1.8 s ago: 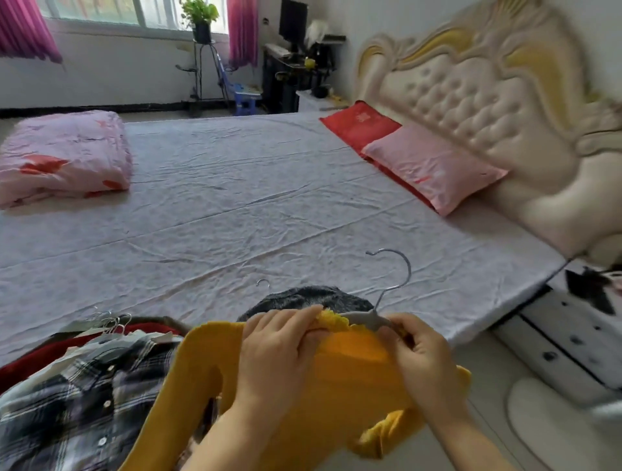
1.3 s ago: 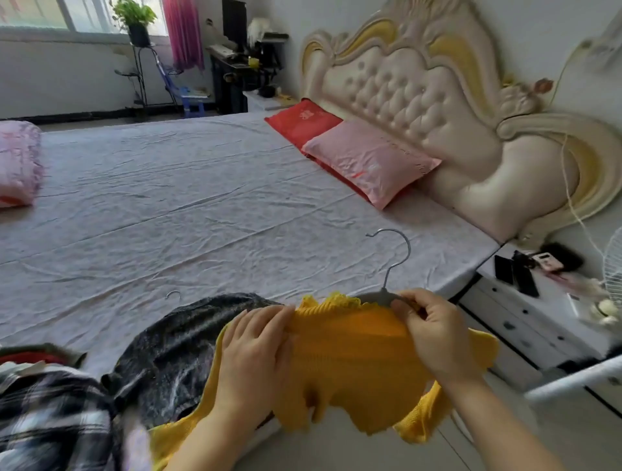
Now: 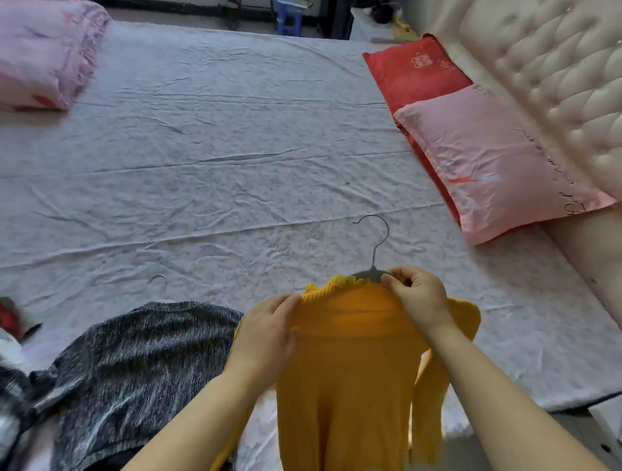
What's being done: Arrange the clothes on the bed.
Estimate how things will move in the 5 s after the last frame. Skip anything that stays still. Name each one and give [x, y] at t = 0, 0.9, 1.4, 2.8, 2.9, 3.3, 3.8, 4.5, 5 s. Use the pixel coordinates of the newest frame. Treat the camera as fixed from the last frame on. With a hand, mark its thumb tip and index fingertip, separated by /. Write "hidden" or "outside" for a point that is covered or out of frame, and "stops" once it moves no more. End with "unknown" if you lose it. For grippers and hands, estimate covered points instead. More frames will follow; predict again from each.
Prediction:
yellow ribbed sweater on hanger: [350, 374] [322, 355] stops
black and white plaid shirt on hanger: [14, 413] [14, 413] [14, 413] [14, 413] [14, 413] [14, 413] [14, 413] outside outside
left hand: [292, 327]/[296, 291] [272, 333]/[267, 306] outside/[86, 440] outside outside outside outside outside outside
right hand: [380, 272]/[381, 273] [330, 316]/[327, 302] [209, 400]/[199, 369] outside outside outside outside outside outside

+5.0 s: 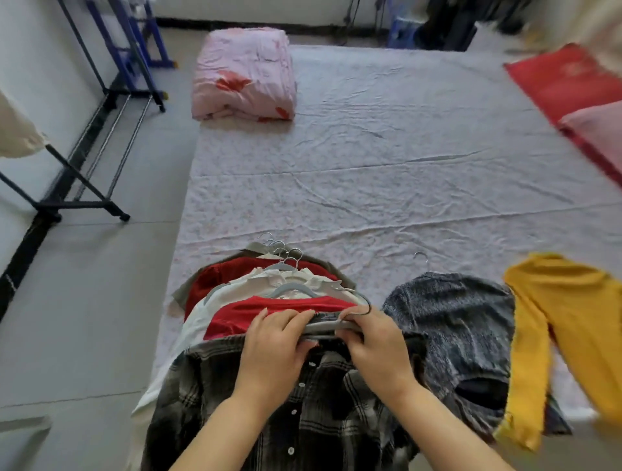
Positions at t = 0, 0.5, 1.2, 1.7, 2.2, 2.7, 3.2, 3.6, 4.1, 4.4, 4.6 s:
black and white plaid shirt on hanger: [301, 413] outside outside outside outside outside outside outside outside stops
left hand: [310, 349]/[312, 316] outside outside outside outside outside outside outside outside outside outside
right hand: [342, 333]/[338, 321] outside unknown

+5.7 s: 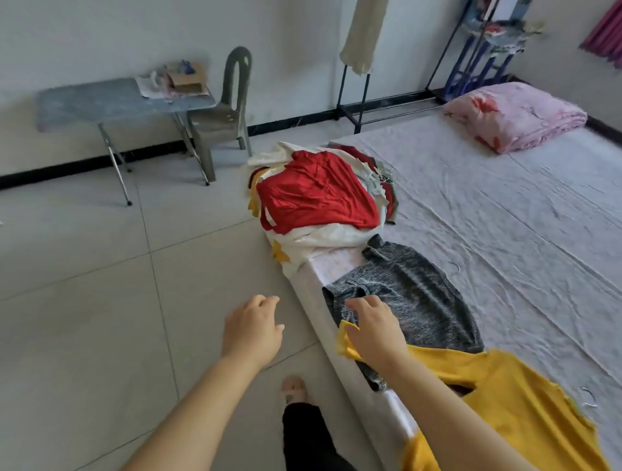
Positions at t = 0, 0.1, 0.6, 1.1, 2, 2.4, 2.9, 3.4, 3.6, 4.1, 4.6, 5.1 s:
red short-sleeved top on hanger: [316, 192] [316, 192] [316, 192] [316, 192] [316, 192] [320, 208] [321, 194] [306, 143] [303, 136] [318, 200] [373, 265] [400, 272]
left hand: [283, 315]/[277, 288] [267, 290]/[262, 265] [236, 193]/[235, 176] [266, 136]/[273, 125] [333, 148]/[338, 145] [337, 154]/[342, 151] [335, 145]/[341, 142] [328, 113]/[338, 104] [326, 98]/[333, 99] [343, 155]/[351, 154] [401, 213]/[409, 209] [435, 213]/[442, 213]
right hand: [348, 319]/[346, 297] [329, 297]/[328, 278] [294, 208]/[295, 198] [296, 161]/[304, 158] [364, 177]/[367, 179] [367, 183]/[372, 184] [363, 169]/[363, 168] [343, 116]/[341, 106] [336, 107]/[330, 101] [355, 174]/[365, 158] [429, 252]/[446, 239] [465, 247]/[476, 235]

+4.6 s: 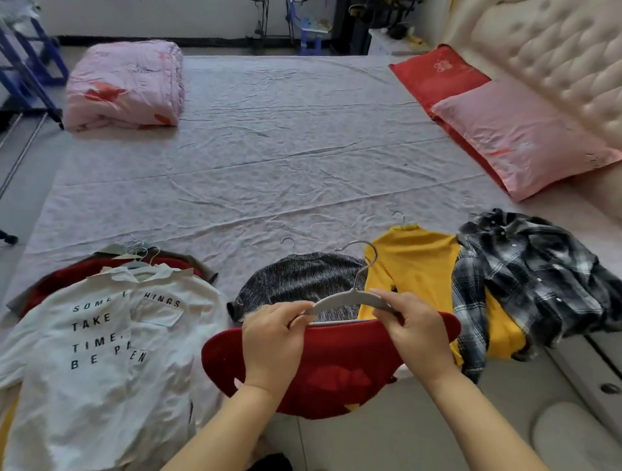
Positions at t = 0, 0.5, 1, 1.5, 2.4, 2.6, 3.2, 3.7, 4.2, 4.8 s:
red short-sleeved top on hanger: [335, 367] [323, 329] [315, 296] stops
white shirt with black lettering on hanger: [112, 364] [112, 364] [112, 364] [112, 364] [112, 364] [112, 364] [112, 364] [133, 344] [80, 343] [157, 461]
left hand: [309, 316]/[314, 306] [286, 257]/[289, 250] [280, 265]/[276, 254] [258, 260]/[254, 248] [17, 311]/[21, 295] [28, 310]/[34, 294] [89, 297]/[92, 286] [75, 289]/[76, 276] [54, 270]/[48, 244] [153, 376]/[162, 351]
right hand: [374, 311]/[368, 287] [336, 251]/[327, 234] [313, 242]/[312, 230] [295, 257]/[291, 247] [113, 298]/[119, 288] [114, 286]/[120, 278] [153, 272]/[156, 269] [138, 261]/[140, 259] [93, 269]/[88, 264] [195, 405]/[194, 392]

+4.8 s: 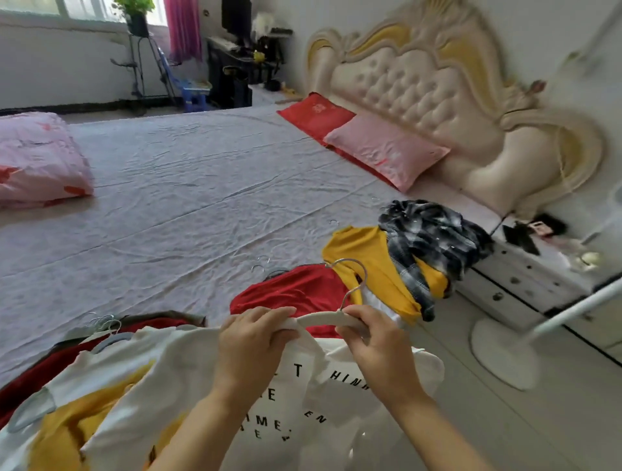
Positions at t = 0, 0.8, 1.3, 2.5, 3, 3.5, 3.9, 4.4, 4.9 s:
white shirt with black lettering on hanger: [301, 408] [531, 354] [518, 268] [441, 224] [431, 236] stops
left hand: [291, 333]/[293, 313] [547, 286]/[549, 272] [515, 217]/[515, 206] [431, 190]/[421, 185] [429, 185]/[419, 179] [422, 210]/[408, 204] [423, 293]/[403, 291] [365, 369]/[341, 376] [241, 409]/[203, 416]
right hand: [336, 328]/[335, 317] [591, 293]/[597, 279] [550, 214]/[553, 202] [433, 188]/[428, 187] [435, 189]/[428, 186] [428, 205]/[418, 199] [420, 265]/[403, 258] [358, 320]/[338, 317] [262, 345]/[241, 337]

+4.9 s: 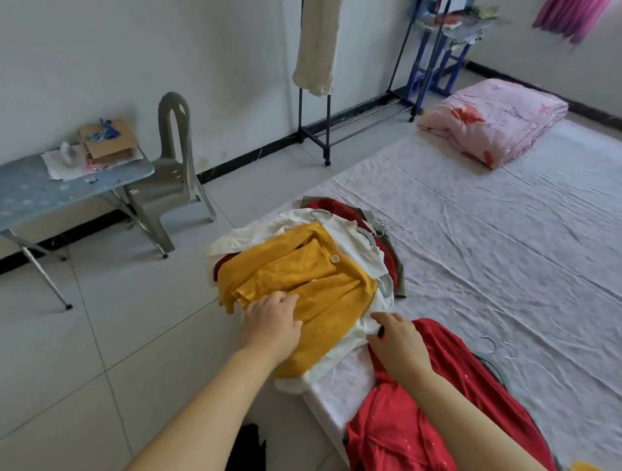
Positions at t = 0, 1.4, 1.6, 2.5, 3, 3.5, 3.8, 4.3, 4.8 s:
yellow and white buttoned top on hanger: [306, 282] [306, 282] [316, 289] [298, 247] [239, 276] [240, 448] outside outside outside
left hand: [302, 311]/[298, 284] [328, 211]/[333, 203] [325, 218]/[330, 211] [325, 190]/[337, 179] [258, 228]/[271, 223] [269, 412]/[279, 416] outside unknown
right hand: [366, 330]/[371, 308] [364, 238]/[370, 232] [368, 237]/[373, 236] [342, 209]/[341, 208] [275, 250]/[276, 243] outside outside unknown

